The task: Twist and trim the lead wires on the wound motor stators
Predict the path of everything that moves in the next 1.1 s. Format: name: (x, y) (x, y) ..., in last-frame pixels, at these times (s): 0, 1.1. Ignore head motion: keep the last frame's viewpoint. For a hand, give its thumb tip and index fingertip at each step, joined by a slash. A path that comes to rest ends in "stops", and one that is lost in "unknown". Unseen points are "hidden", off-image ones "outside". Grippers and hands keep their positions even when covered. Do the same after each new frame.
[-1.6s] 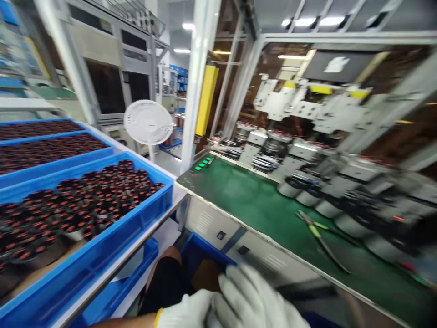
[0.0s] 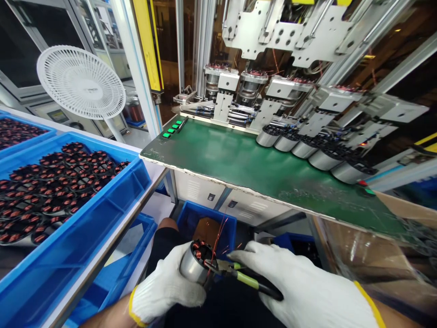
green-handled cutting pliers: (242, 275) (236, 268)
copper-wound motor stator: (198, 261) (194, 272)
right hand: (273, 287)/(235, 257) (262, 290)/(235, 258)

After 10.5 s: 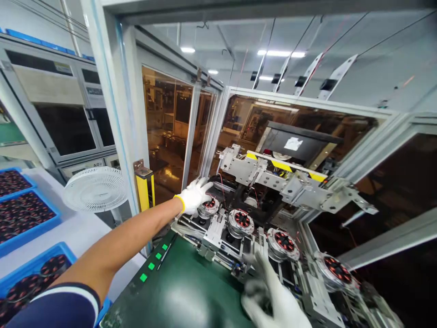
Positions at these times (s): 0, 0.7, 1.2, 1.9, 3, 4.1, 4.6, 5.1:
copper-wound motor stator: (210, 204) (206, 206) (187, 309) outside outside outside outside outside
left hand: (196, 216)/(210, 200) (201, 209)/(214, 185) outside/(182, 314) outside outside outside outside outside
right hand: (250, 298)/(256, 249) (208, 211)/(209, 183) outside/(234, 299) outside outside outside outside outside

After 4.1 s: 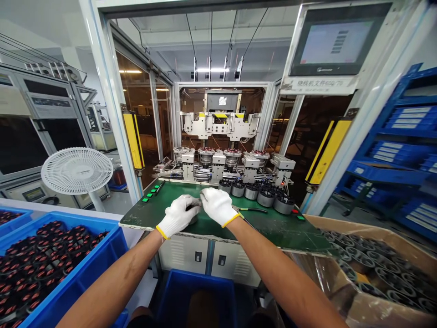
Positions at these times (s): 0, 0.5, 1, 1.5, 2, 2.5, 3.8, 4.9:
left hand: (198, 208)/(200, 208) (197, 207)/(200, 207) (199, 206)/(202, 206) (199, 216)/(196, 202) (191, 205)/(195, 203) (188, 206)/(183, 205) (184, 223)/(197, 208) (196, 225)/(200, 209)
right hand: (202, 194)/(204, 196) (204, 192)/(202, 197) (217, 192)/(215, 196) (221, 187)/(220, 190) (215, 206)/(213, 199) (203, 207)/(200, 199) (223, 216)/(220, 218) (208, 203)/(204, 202)

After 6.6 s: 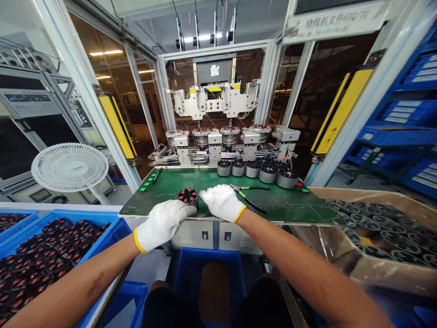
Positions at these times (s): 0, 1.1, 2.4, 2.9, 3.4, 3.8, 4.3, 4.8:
left hand: (181, 215)/(193, 211) (190, 208)/(195, 202) (199, 211)/(197, 186) (196, 207)/(194, 188) (195, 210)/(196, 189) (195, 209)/(196, 189) (185, 212)/(198, 191) (197, 205)/(194, 192)
right hand: (210, 199)/(208, 199) (201, 193)/(195, 185) (193, 241)/(180, 220) (206, 201)/(205, 203) (203, 205)/(203, 199) (197, 199)/(196, 204) (188, 215)/(185, 222) (228, 220)/(224, 216)

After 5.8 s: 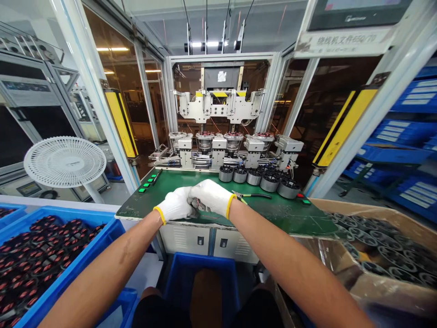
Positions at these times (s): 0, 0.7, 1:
left hand: (196, 213)/(197, 203) (194, 209)/(196, 193) (194, 208)/(196, 194)
right hand: (190, 196)/(191, 201) (201, 216)/(197, 204) (199, 215)/(198, 198)

